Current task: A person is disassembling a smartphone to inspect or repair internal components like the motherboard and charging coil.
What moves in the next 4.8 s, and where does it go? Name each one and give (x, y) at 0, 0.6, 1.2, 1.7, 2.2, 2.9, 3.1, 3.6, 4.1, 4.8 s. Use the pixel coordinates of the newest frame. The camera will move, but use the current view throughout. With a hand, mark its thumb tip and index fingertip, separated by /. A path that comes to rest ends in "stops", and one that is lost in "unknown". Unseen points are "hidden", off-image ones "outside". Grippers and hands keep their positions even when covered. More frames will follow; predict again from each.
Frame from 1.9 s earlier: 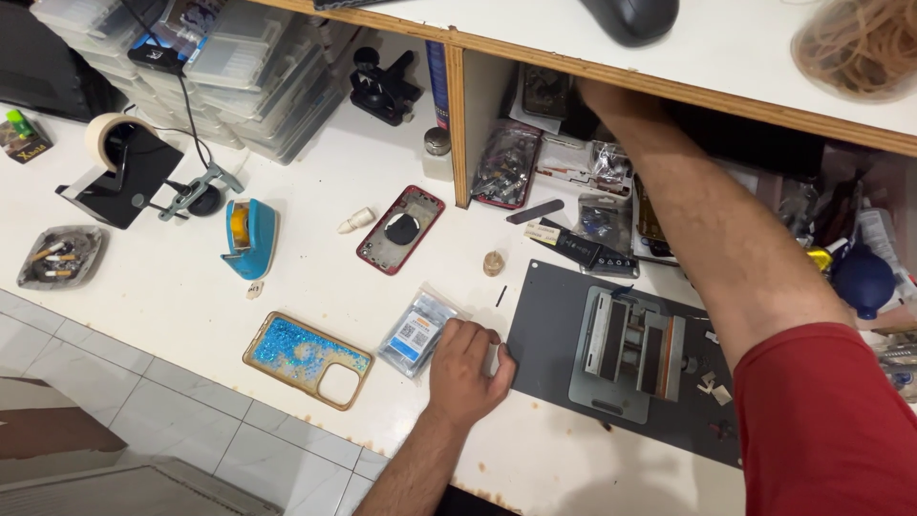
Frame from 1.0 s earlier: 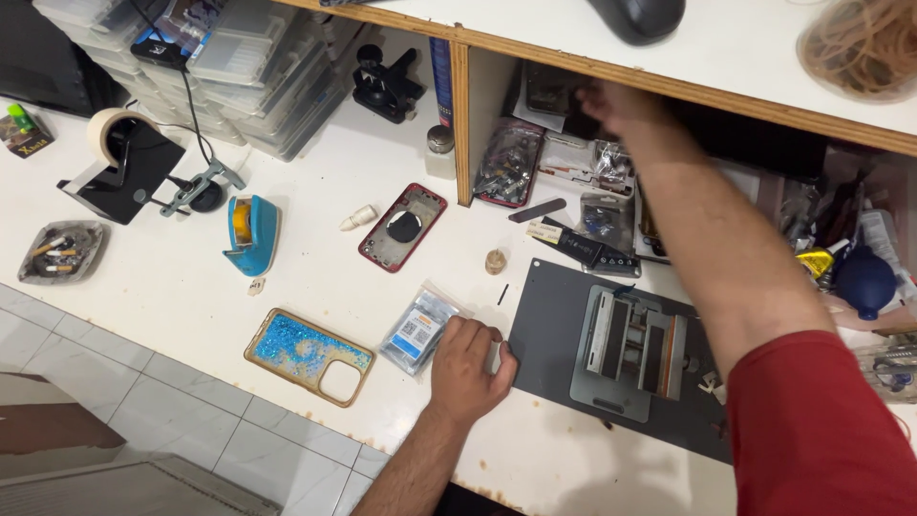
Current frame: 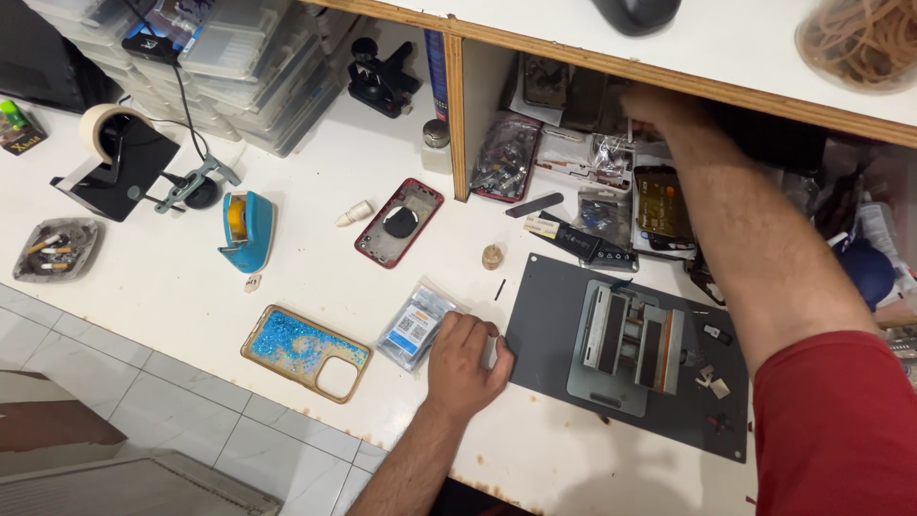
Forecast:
silver phone housing: hidden hidden hidden (642, 112) (671, 117) (650, 287) (637, 309) (627, 322) stops
black and copper wireless charging coil: hidden hidden hidden hidden hidden (652, 284) (641, 307) (629, 319) stops
left hand: (500, 338)/(498, 338) (500, 340)/(499, 340) (499, 339)/(495, 343) (500, 342)/(499, 342) (501, 341)/(500, 343) (590, 320)/(596, 305) (600, 317)/(607, 299) (592, 328)/(598, 303) (594, 335)/(601, 306) (594, 335)/(601, 304)
right hand: (615, 100)/(621, 107) (605, 109)/(607, 111) (643, 113)/(638, 110) (666, 115)/(665, 117) (696, 142)/(693, 142) (691, 329)/(679, 306) (671, 350)/(665, 326) (657, 355)/(670, 307) (651, 360)/(668, 314) (643, 360)/(656, 320)

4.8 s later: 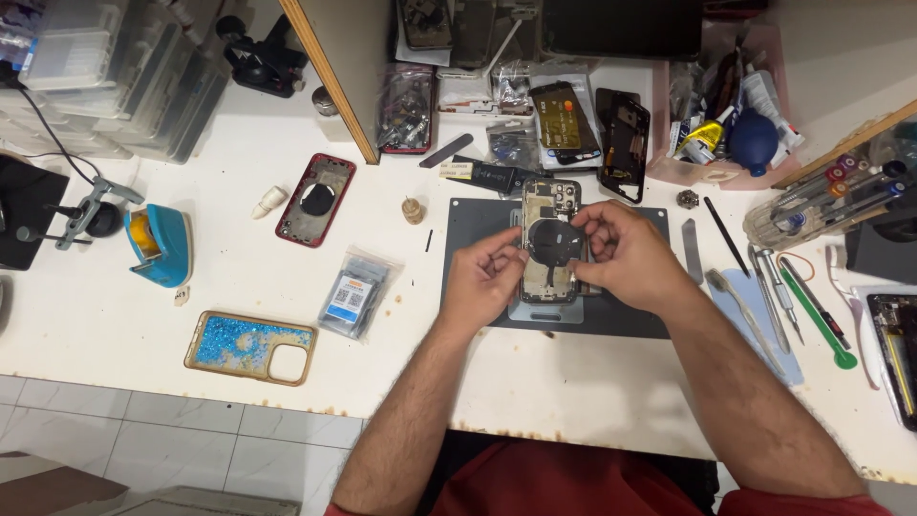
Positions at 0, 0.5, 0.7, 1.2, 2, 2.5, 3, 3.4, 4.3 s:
left hand: (522, 259)/(522, 228) (524, 259)/(526, 230) (528, 260)/(530, 233) (527, 255)/(527, 235) (533, 261)/(530, 242) stops
right hand: (573, 271)/(578, 231) (583, 248)/(581, 224) (585, 245)/(583, 226) (586, 251)/(582, 233) (592, 252)/(586, 237) (591, 248)/(583, 232) (580, 249)/(580, 236) (578, 247)/(574, 237) (589, 246)/(574, 223)

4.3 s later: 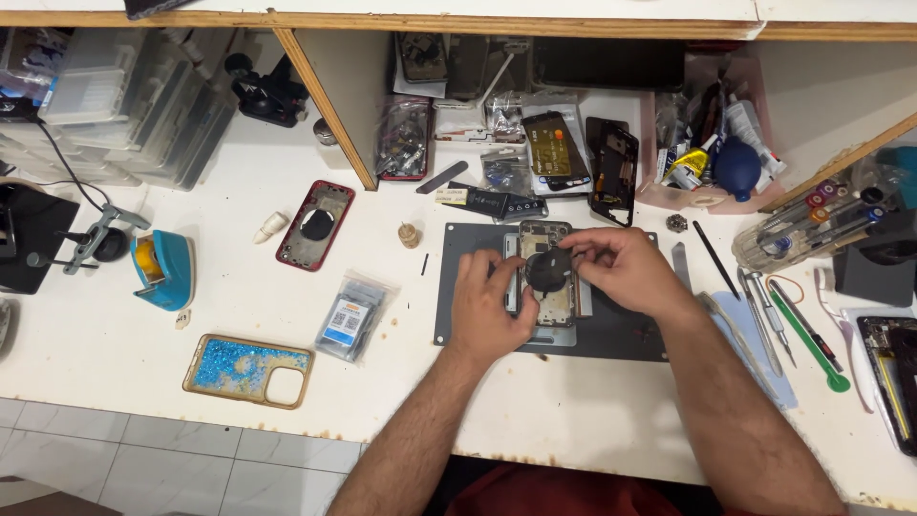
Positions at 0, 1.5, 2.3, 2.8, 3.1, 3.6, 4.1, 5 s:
black and copper wireless charging coil: (547, 269) (549, 238) (551, 248) (545, 258) (552, 263) (552, 269) stops
left hand: (526, 289)/(524, 265) (528, 289)/(521, 264) (527, 275)/(526, 262) (525, 270)/(522, 266) (532, 273)/(531, 267) (537, 281)/(538, 272) (541, 285)/(536, 276) (532, 279)/(532, 267)
right hand: (579, 268)/(564, 246) (572, 236)/(570, 227) (573, 245)/(570, 232) (566, 255)/(563, 237) (579, 266)/(574, 245) (587, 270)/(579, 252) (575, 273)/(579, 255) (579, 268)/(580, 253)

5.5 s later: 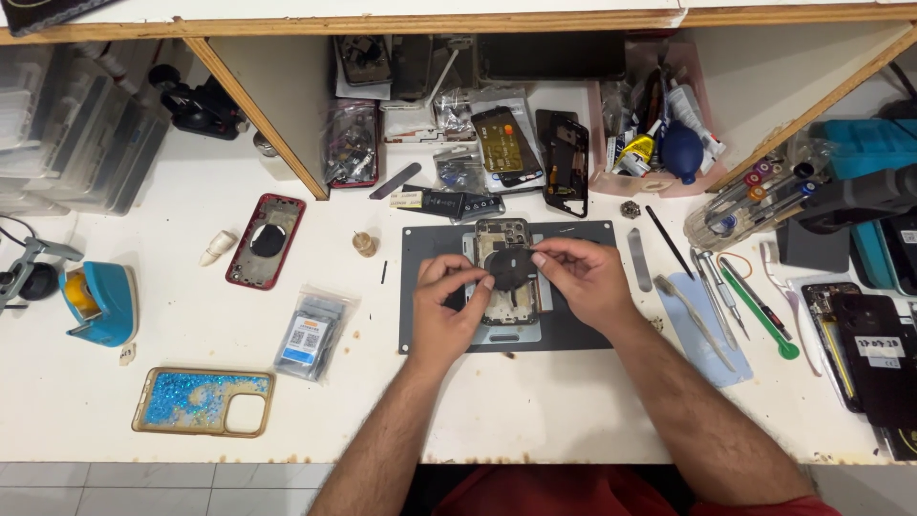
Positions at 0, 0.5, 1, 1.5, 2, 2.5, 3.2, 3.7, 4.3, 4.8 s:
black and copper wireless charging coil: (509, 267) (507, 266) (510, 263) (523, 243) (541, 230) (543, 231) (509, 260) (503, 262) (431, 272) (420, 267)
left hand: (488, 279)/(489, 276) (486, 287)/(489, 269) (485, 278)/(488, 268) (477, 283)/(485, 258) (473, 278)/(478, 268) (474, 277)/(478, 269) (487, 276)/(484, 266) (487, 274)/(484, 275) (412, 266)/(413, 271) (407, 269)/(410, 275)
right hand: (535, 259)/(534, 245) (535, 258)/(534, 245) (540, 255)/(540, 242) (556, 242)/(559, 229) (574, 230)/(574, 220) (575, 230)/(576, 219) (551, 250)/(551, 238) (537, 260)/(538, 238) (525, 262)/(526, 258) (511, 282)/(508, 272)

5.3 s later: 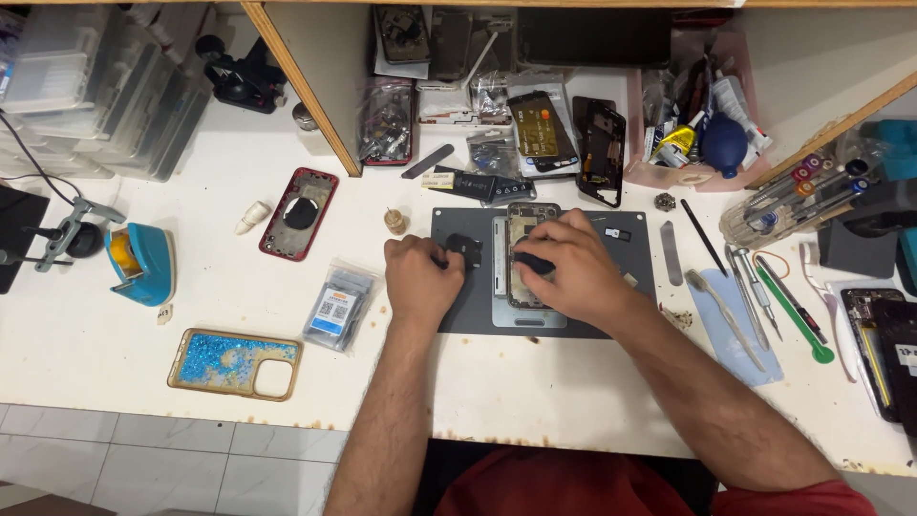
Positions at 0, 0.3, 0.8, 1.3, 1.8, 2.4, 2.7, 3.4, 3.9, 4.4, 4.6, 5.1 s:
small metal phone component: hidden hidden (523, 257) (563, 219) (557, 222) (522, 251) (528, 249) (544, 219) (546, 229) stops
left hand: (445, 255)/(442, 262) (445, 255)/(442, 264) (449, 251)/(445, 261) (453, 249)/(451, 259) (469, 246)/(471, 254) (517, 254)/(519, 240) (523, 249)/(526, 244) (535, 220)/(538, 214) stops
right hand: (518, 265)/(517, 252) (519, 264)/(516, 253) (521, 262)/(521, 254) (578, 225)/(572, 208) (567, 229)/(564, 213) (532, 257)/(532, 244) (535, 257)/(534, 242) (551, 224)/(550, 212) (552, 224)/(550, 217) stops

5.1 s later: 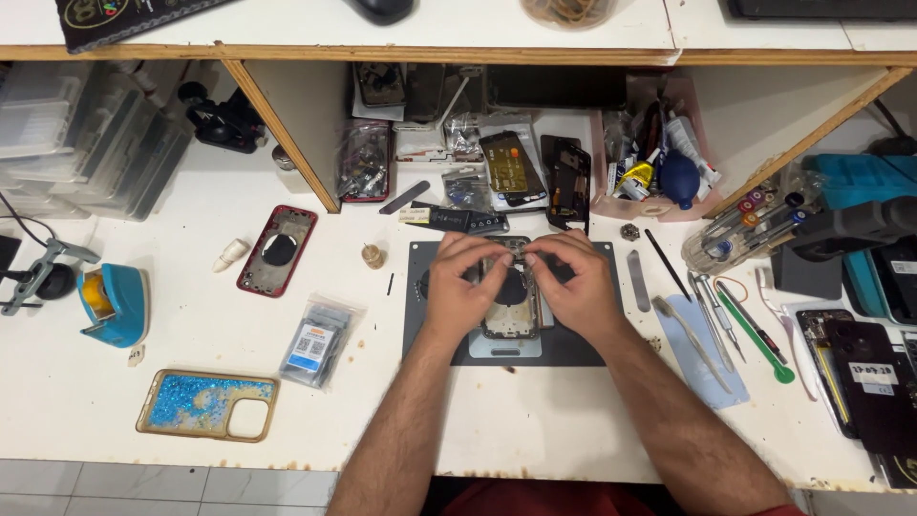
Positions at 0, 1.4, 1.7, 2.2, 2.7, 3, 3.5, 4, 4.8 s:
left hand: (509, 256)/(511, 250) (499, 355)/(497, 361) (499, 332)/(511, 347) (500, 332)/(521, 360) (514, 341)/(539, 373) (513, 339)/(536, 372) (499, 341)/(519, 373) stops
right hand: (530, 252)/(524, 249) (535, 258)/(538, 244) (533, 243)/(525, 239) (542, 237)/(532, 224) (553, 234)/(540, 221) (554, 233)/(541, 221) (644, 196)/(635, 188) (681, 275)/(672, 273) (632, 208)/(635, 210)

